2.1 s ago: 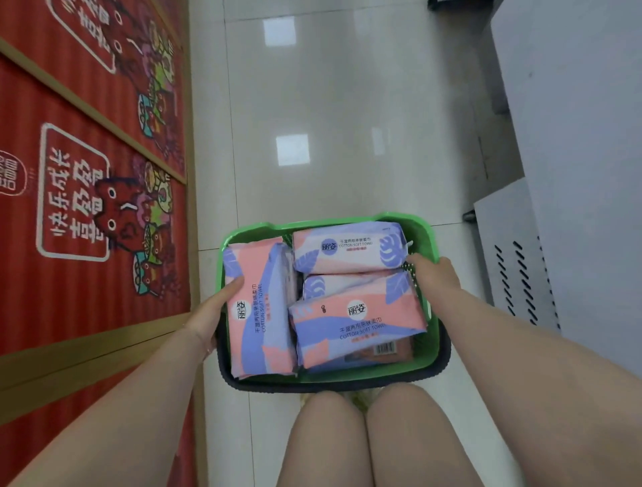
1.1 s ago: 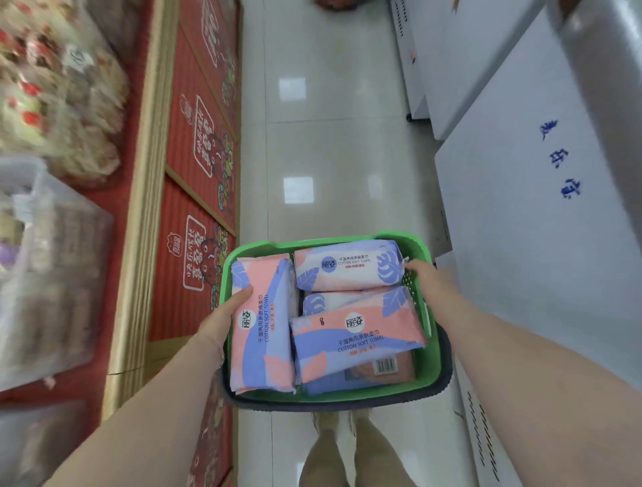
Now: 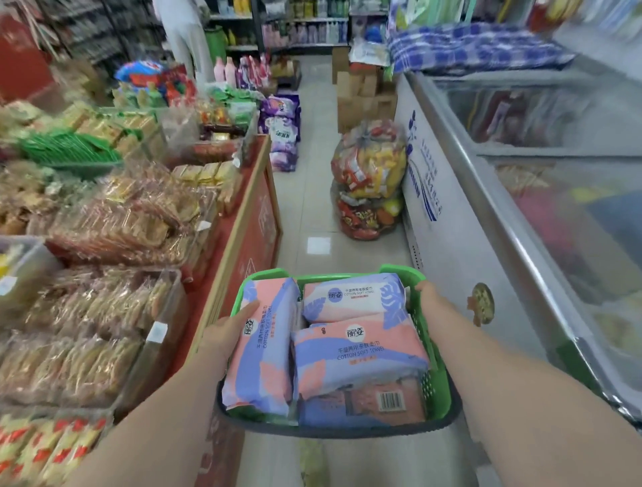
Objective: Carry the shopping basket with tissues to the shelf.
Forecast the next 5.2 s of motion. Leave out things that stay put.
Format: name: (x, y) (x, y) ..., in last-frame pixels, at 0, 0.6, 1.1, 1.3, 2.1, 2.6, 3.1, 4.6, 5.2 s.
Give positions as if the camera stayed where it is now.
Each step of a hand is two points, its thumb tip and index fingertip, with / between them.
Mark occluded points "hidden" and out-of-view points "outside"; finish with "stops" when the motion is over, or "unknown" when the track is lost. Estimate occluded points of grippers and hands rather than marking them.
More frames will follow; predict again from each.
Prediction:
green shopping basket: (337, 351) (334, 170) (324, 99) (314, 84) (299, 50) (296, 40) (310, 27) (345, 9) (360, 11)
pink and blue tissue pack: (261, 343) (287, 159) (287, 88) (281, 74) (273, 41) (274, 30) (291, 18) (333, 4) (352, 6)
pink and blue tissue pack: (359, 353) (348, 165) (335, 89) (325, 77) (306, 45) (303, 34) (316, 23) (349, 8) (362, 12)
pink and blue tissue pack: (354, 297) (345, 136) (330, 68) (321, 57) (303, 31) (301, 22) (316, 12) (351, 1) (368, 6)
left hand: (260, 299)/(250, 324) (284, 132)/(272, 142) (283, 68)/(278, 83) (277, 54)/(272, 68) (271, 24)/(265, 41) (272, 14)/(266, 30) (291, 6)/(287, 17) outside/(330, 3) outside/(353, 3)
right hand: (413, 287)/(417, 302) (383, 124)/(386, 141) (358, 62)/(364, 73) (346, 51)/(351, 66) (327, 25)/(329, 33) (322, 14)/(326, 25) (333, 7)/(337, 16) (365, 1)/(363, 4) (379, 8)/(379, 15)

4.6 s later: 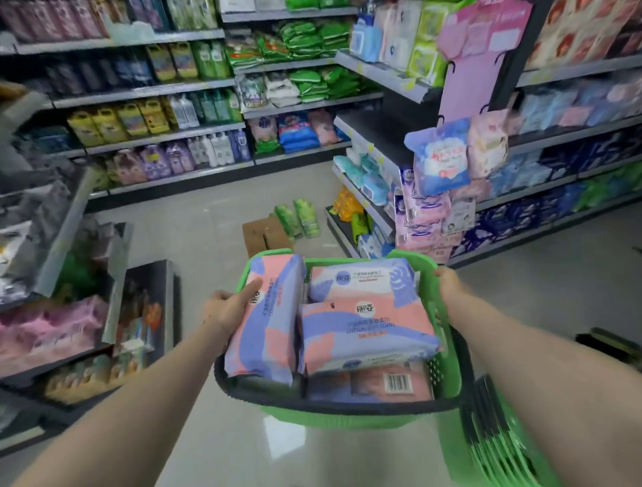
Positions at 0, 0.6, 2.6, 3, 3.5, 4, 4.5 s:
green shopping basket: (344, 338) (354, 236) (369, 258) (365, 243) (342, 241) (340, 222) (328, 220)
pink and blue tissue pack: (266, 316) (312, 203) (396, 234) (405, 231) (382, 231) (378, 216) (365, 214)
pink and blue tissue pack: (368, 332) (366, 240) (359, 258) (352, 243) (330, 242) (328, 223) (318, 221)
pink and blue tissue pack: (362, 280) (379, 203) (398, 279) (375, 267) (347, 263) (342, 240) (329, 236)
left hand: (261, 276)/(242, 300) (318, 178)/(309, 188) (421, 228)/(407, 238) (423, 225)/(415, 233) (401, 230)/(394, 232) (393, 208)/(391, 220) (378, 214)/(374, 218)
right hand: (434, 270)/(427, 286) (434, 220)/(433, 237) (370, 312)/(358, 321) (336, 285)/(316, 302) (304, 278)/(290, 285) (298, 252)/(287, 258) (291, 241)/(281, 251)

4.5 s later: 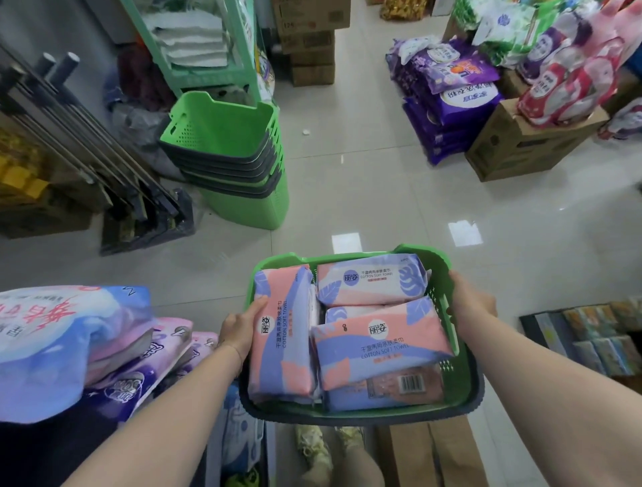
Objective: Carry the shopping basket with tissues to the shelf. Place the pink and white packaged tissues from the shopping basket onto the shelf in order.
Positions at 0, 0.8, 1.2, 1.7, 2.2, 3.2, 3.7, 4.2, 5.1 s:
green shopping basket: (361, 336) (371, 350) (362, 345) (363, 347) stops
pink and blue tissue pack: (282, 331) (319, 347) (318, 344) (321, 348) (323, 342) (331, 358) (321, 422) outside outside
pink and blue tissue pack: (381, 343) (389, 358) (378, 354) (378, 356) (378, 355) (375, 349) (390, 379) hidden hidden
pink and blue tissue pack: (371, 279) (378, 307) (369, 308) (367, 312) (367, 321) stops
left hand: (267, 296)/(269, 318) (309, 322)/(300, 340) (308, 324)/(299, 338) (314, 325)/(306, 334) (345, 340)/(317, 316) (343, 349)/(309, 338) (311, 401)/(280, 377) outside outside
right hand: (444, 271)/(453, 298) (433, 301)/(439, 323) (420, 304)/(419, 321) (409, 314)/(421, 326) (358, 337)/(362, 337) (358, 329)/(360, 333) (335, 362)/(328, 330) outside outside

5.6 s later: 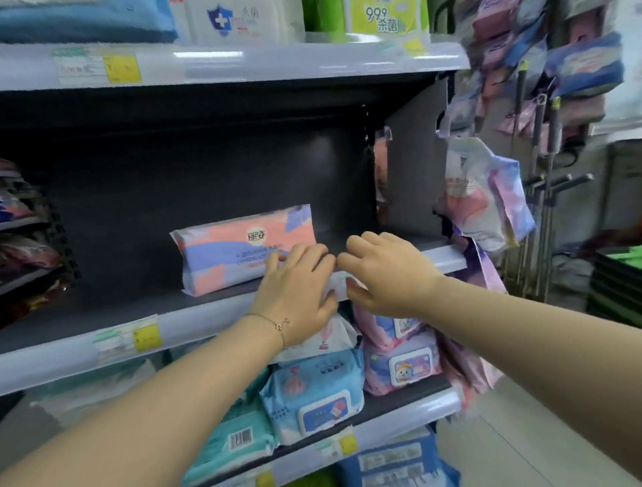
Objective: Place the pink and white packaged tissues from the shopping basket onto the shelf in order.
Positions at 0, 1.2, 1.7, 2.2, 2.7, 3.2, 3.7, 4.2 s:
pink and blue tissue pack: hidden outside outside outside (495, 388) (256, 268) (220, 252) (220, 246)
left hand: (332, 293)/(324, 275) outside outside outside/(568, 394) (394, 394)/(377, 308) (240, 322)/(239, 255) (212, 274)/(215, 256) (237, 283)/(229, 273)
right hand: (352, 283)/(354, 273) outside outside outside/(601, 412) (468, 385)/(422, 300) (349, 305)/(330, 234) (281, 275)/(300, 241) (269, 278)/(286, 264)

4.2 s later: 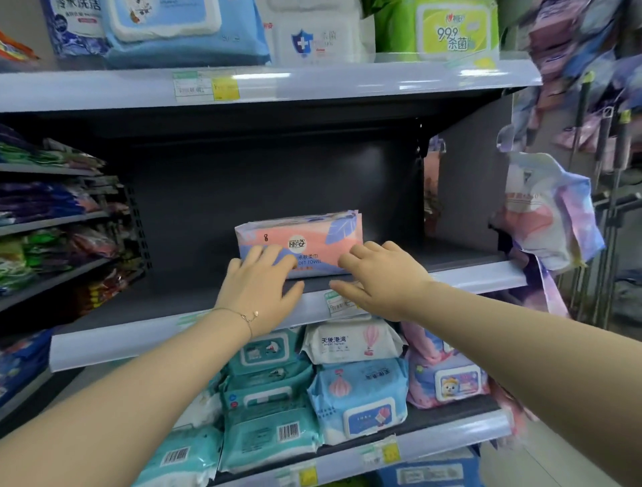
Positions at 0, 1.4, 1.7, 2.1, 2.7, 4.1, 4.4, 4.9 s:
pink and blue tissue pack: (300, 247) hidden hidden hidden hidden (302, 272) stops
pink and blue tissue pack: outside outside outside outside outside (350, 266) (310, 238) (296, 247)
left hand: (302, 282)/(291, 273) outside outside outside outside (320, 304)/(310, 229) (270, 284)/(275, 216) (268, 226)/(246, 200)
right hand: (332, 280)/(345, 268) outside outside outside outside (407, 296)/(381, 240) (360, 269)/(341, 226) (331, 265)/(327, 215)

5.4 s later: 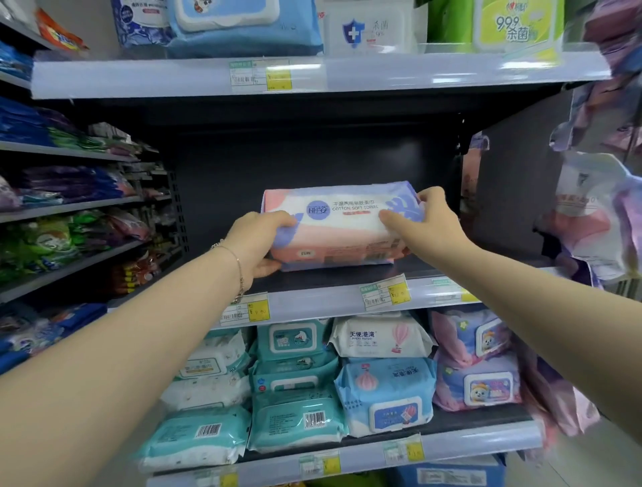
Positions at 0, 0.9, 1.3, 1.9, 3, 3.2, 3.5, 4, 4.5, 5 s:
pink and blue tissue pack: (341, 224) (338, 246) (350, 251) stops
white and green leaf-print tissue pack: outside outside outside outside outside outside outside outside outside (641, 357)
left hand: (294, 215)/(284, 218) (325, 267)/(317, 243) (444, 358)/(439, 324) outside outside outside outside outside outside (523, 307)/(547, 327)
right hand: (386, 208)/(410, 202) (395, 267)/(391, 244) (493, 358)/(489, 339) outside outside outside outside outside outside (617, 448)/(641, 383)

